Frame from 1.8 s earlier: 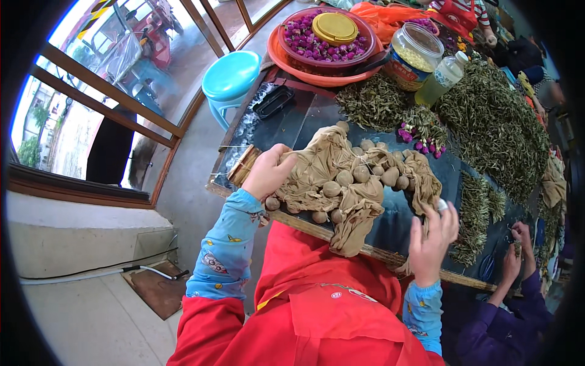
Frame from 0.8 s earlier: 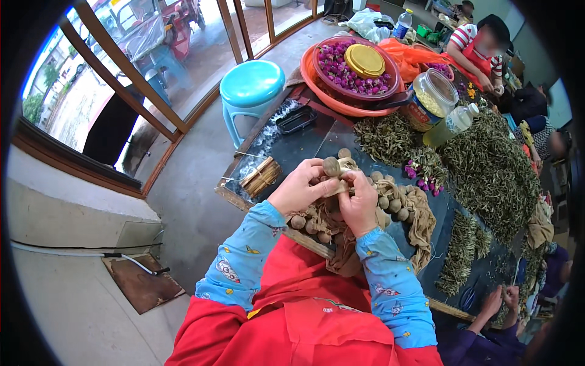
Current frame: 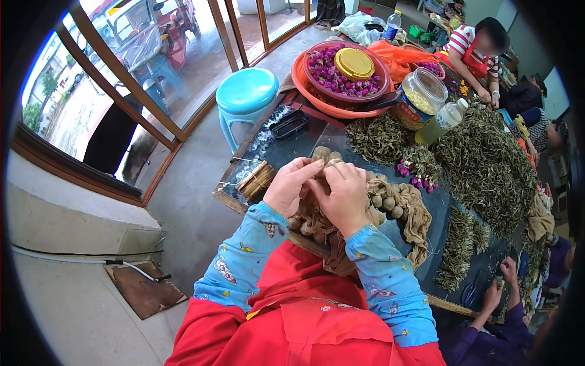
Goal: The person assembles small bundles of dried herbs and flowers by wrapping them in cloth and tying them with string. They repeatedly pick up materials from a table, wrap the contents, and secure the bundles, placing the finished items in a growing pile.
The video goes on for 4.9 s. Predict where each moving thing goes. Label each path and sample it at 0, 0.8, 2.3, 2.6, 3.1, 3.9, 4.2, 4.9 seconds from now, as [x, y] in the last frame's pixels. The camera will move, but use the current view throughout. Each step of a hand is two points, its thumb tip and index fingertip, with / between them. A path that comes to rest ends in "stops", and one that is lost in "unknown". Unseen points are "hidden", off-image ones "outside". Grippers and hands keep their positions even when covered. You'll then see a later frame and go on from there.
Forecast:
tan stocking cloth with tied herb balls: [322, 212] [320, 210] [331, 207] [323, 201] [334, 224] [334, 214] [321, 203] [332, 222]
left hand: [317, 163]/[320, 163] [323, 161]/[322, 163] [315, 178]/[319, 175] [313, 181]/[312, 181] [331, 193]/[330, 189] [320, 181]/[322, 187] [320, 180]/[322, 188] [324, 190]/[323, 190]
right hand: [313, 180]/[323, 174] [321, 185]/[331, 179] [356, 184]/[355, 182] [324, 244]/[326, 241] [338, 203]/[340, 182] [288, 283]/[275, 273] [311, 246]/[308, 233] [334, 186]/[333, 175]

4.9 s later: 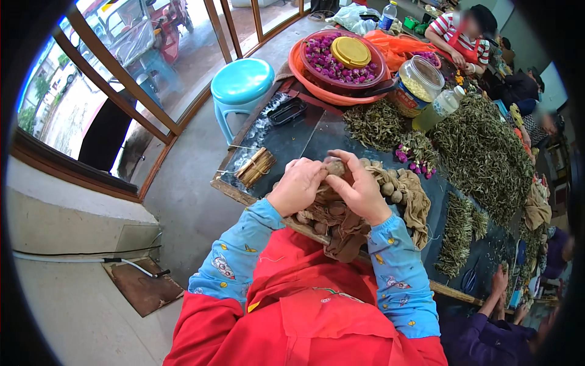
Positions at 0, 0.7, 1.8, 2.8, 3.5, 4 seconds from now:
left hand: [322, 175]/[321, 174] [324, 174]/[324, 174] [292, 148]/[304, 146] [314, 164]/[327, 165] [326, 174]/[340, 179] [324, 175]/[336, 178]
right hand: [332, 170]/[331, 159] [330, 164]/[332, 148] [431, 211]/[431, 208] [338, 178]/[344, 174] [354, 182]/[358, 180] [339, 202]/[344, 196]

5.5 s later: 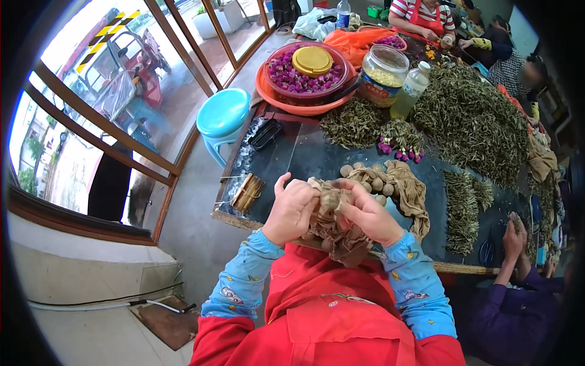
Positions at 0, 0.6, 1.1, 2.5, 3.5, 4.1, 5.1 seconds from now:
tan stocking cloth with tied herb balls: [332, 215] [326, 213] [335, 214] [323, 213] [322, 191] [324, 184] [311, 198]
thin white string: hidden hidden hidden [374, 251] [436, 204] [440, 206] hidden
left hand: [316, 200]/[318, 199] [319, 199]/[324, 198] [318, 202]/[321, 201] [299, 179]/[311, 184] [295, 129]/[296, 120] [317, 222]/[319, 217] [281, 244]/[287, 226]
right hand: [342, 204]/[330, 189] [336, 208]/[331, 194] [342, 179]/[335, 173] [363, 194]/[366, 178] [458, 202]/[460, 191] [457, 203]/[461, 192] [332, 231]/[331, 214]

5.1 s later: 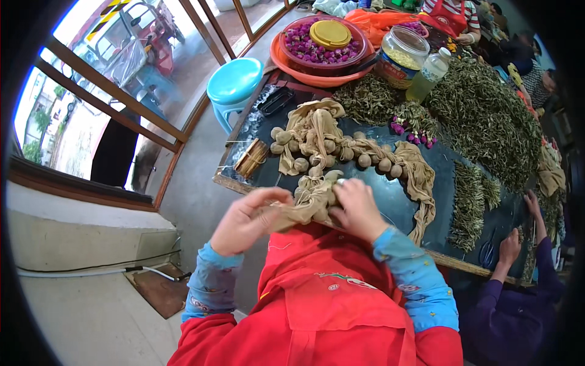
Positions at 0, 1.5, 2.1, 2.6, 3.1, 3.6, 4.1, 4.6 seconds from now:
tan stocking cloth with tied herb balls: [315, 169] [331, 150] [320, 162] [349, 182] [344, 177] [351, 175] [350, 174] [349, 165]
dried herb bundle with purple flower: hidden hidden hidden hidden hidden [431, 128] [436, 132] [382, 221]
left hand: [280, 213]/[288, 195] [338, 186]/[340, 176] [268, 180]/[272, 162] [327, 287]/[336, 272] [339, 223]/[338, 216] [338, 212]/[340, 202] [338, 215]/[341, 209] [378, 229]/[383, 200]
right hand: [334, 207]/[335, 188] [458, 197]/[454, 186] [379, 140]/[369, 144] [390, 213]/[389, 209] [365, 221]/[362, 213] [429, 141]/[427, 138] [436, 133]/[443, 123] [396, 204]/[376, 200]

